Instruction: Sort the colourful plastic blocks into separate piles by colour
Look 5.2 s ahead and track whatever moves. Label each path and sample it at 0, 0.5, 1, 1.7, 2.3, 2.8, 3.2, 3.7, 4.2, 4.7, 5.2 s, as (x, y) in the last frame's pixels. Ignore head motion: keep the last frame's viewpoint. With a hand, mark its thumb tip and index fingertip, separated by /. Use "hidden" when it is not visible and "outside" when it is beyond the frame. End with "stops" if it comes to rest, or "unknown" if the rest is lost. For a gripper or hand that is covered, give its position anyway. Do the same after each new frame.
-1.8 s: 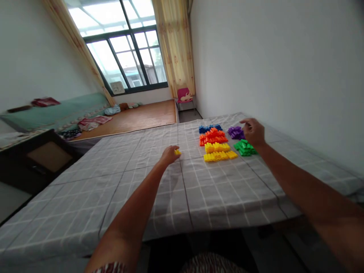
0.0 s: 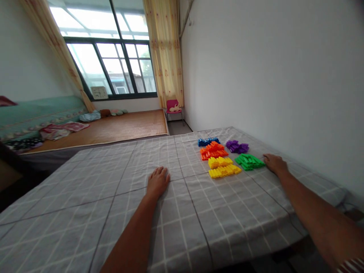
bunch of yellow blocks: (223, 168) (223, 168) (227, 167) (193, 168) (137, 183) (147, 176) stops
bunch of green blocks: (249, 162) (249, 162) (242, 161) (207, 162) (143, 173) (155, 163) (155, 163) (155, 163) (155, 163) hidden hidden
bunch of orange blocks: (213, 151) (213, 151) (213, 151) (213, 151) (213, 151) (213, 151) (213, 151) (212, 150) (193, 159) (145, 173) (146, 173)
bunch of purple blocks: (237, 147) (237, 147) (237, 147) (237, 147) (237, 147) (237, 147) (237, 147) (231, 147) (205, 153) (157, 165) (154, 168)
left hand: (168, 176)/(167, 170) (167, 176)/(166, 170) (221, 179)/(219, 158) (189, 177)/(190, 161) (131, 183)/(131, 172) (144, 177)/(145, 164) (182, 161)/(181, 150) (203, 158)/(204, 140) (187, 168)/(193, 152) (138, 170)/(143, 162) (121, 174)/(120, 170)
right hand: (265, 159)/(264, 156) (262, 154)/(261, 155) (248, 170)/(240, 154) (210, 170)/(203, 156) (150, 176)/(145, 166) (170, 157)/(164, 149) (236, 147)/(235, 134) (236, 154)/(228, 140) unknown

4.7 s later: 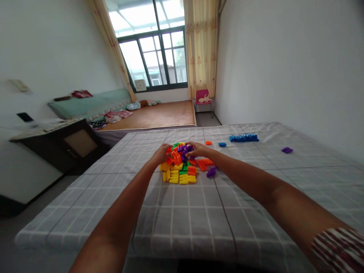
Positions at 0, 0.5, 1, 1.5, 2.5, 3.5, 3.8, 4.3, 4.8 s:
bunch of blue blocks: (244, 138) (244, 138) (244, 138) (242, 136) (178, 153) (169, 154) (178, 153) (203, 157) (204, 160)
heap of mixed colourful blocks: (180, 164) (180, 164) (180, 164) (180, 164) (180, 164) (163, 164) (173, 167) (190, 174) (190, 169)
purple plastic block: (287, 150) (287, 150) (281, 146) hidden hidden hidden hidden hidden hidden
left hand: (169, 153)/(174, 147) (156, 154)/(155, 151) (225, 181)/(230, 169) (227, 152)/(226, 142) (172, 155)/(175, 151) (153, 154)/(157, 154) (171, 151)/(174, 150) (190, 151)/(192, 150) (180, 141)/(181, 144)
right hand: (186, 156)/(184, 145) (196, 145)/(191, 138) (277, 148)/(276, 144) (256, 141)/(245, 133) (182, 156)/(176, 147) (178, 164)/(175, 150) (186, 165)/(181, 148) (221, 157)/(213, 147) (218, 167)/(208, 149)

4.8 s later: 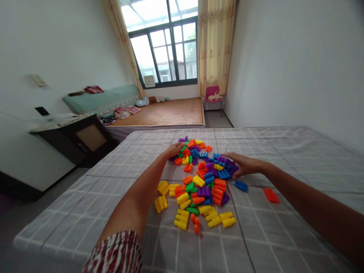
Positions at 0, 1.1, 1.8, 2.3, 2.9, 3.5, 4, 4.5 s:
heap of mixed colourful blocks: (200, 178) (208, 175) (209, 171) stops
left hand: (189, 145)/(190, 147) (198, 214)/(197, 177) (179, 168)/(176, 161) (169, 163)/(167, 158) (168, 153)/(168, 152) (173, 146)/(170, 142) (180, 155)/(181, 152) (183, 158)/(184, 156)
right hand: (234, 179)/(221, 155) (241, 190)/(231, 167) (265, 174)/(260, 164) (261, 159)/(262, 152) (257, 142)/(256, 139) (243, 140)/(246, 136) (260, 153)/(260, 148) (224, 150)/(224, 149)

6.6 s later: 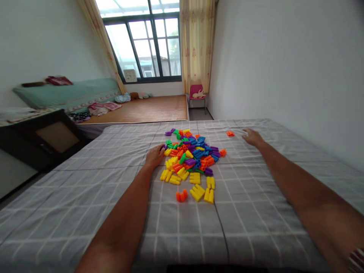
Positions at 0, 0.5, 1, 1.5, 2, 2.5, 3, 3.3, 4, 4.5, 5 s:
orange plastic block: (230, 133) (230, 133) (230, 133) (230, 133) (230, 133) (229, 134) (231, 143) stops
orange plastic block: (210, 160) (211, 161) (240, 138) (237, 138) (234, 133) (233, 134) (240, 144) stops
left hand: (164, 149)/(165, 145) (164, 149)/(165, 145) (164, 149)/(164, 145) (163, 149)/(164, 145) (163, 149)/(164, 145) (164, 149)/(165, 145) (164, 149)/(164, 145) (164, 149)/(164, 145) (175, 147)/(178, 146) (182, 153)/(183, 152) (177, 152)/(180, 150)
right hand: (233, 136)/(233, 134) (213, 168)/(208, 163) (238, 136)/(241, 139) (237, 141)/(238, 137) (234, 135)/(236, 131) (227, 137)/(227, 133) (237, 146)/(235, 137) (239, 148)/(235, 139) (204, 170)/(198, 161) (206, 167)/(202, 160) (200, 167)/(199, 166)

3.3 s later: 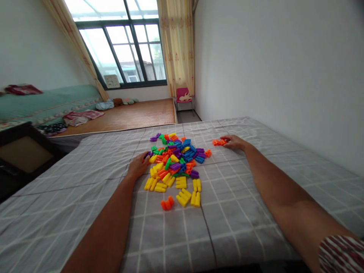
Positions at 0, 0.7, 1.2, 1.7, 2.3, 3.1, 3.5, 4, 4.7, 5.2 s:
blue plastic block: hidden hidden (184, 173) (183, 171) (229, 140) (212, 134) stops
blue plastic block: hidden hidden hidden hidden hidden hidden (199, 145) (199, 144) (206, 131) (210, 135)
left hand: (149, 157)/(150, 152) (159, 154)/(163, 152) (167, 159)/(169, 157) (162, 158)/(165, 156) (162, 157)/(165, 155) (162, 157)/(165, 156) (163, 157)/(166, 156) (163, 157)/(166, 156) (156, 153)/(158, 148) (153, 155)/(157, 152)
right hand: (224, 147)/(220, 139) (190, 174)/(183, 165) (192, 170)/(188, 163) (186, 171)/(185, 170) (229, 132)/(230, 130) (213, 137)/(212, 132) (200, 140)/(198, 137) (201, 146)/(197, 143) (206, 135)/(204, 130) (215, 138)/(213, 134)

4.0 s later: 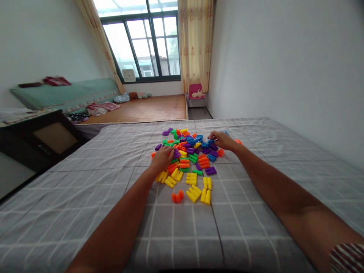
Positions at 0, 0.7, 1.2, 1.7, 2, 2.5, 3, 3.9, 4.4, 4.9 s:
blue plastic block: (211, 141) (220, 128) (223, 133) stops
blue plastic block: hidden hidden hidden hidden (199, 138) (201, 140) (204, 142) (222, 131) stops
left hand: (174, 151)/(177, 150) (168, 146)/(170, 141) (165, 148)/(169, 146) (162, 148)/(166, 145) (167, 148)/(170, 145) (171, 149)/(172, 148) (161, 147)/(164, 145) (163, 149)/(167, 147) stops
right hand: (214, 143)/(210, 140) (219, 133)/(217, 128) (229, 137)/(227, 133) (226, 137)/(226, 131) (213, 134)/(210, 132) (204, 145)/(200, 139) (202, 144)/(202, 141) (225, 134)/(221, 129) (211, 134)/(205, 131) (199, 144)/(194, 142)

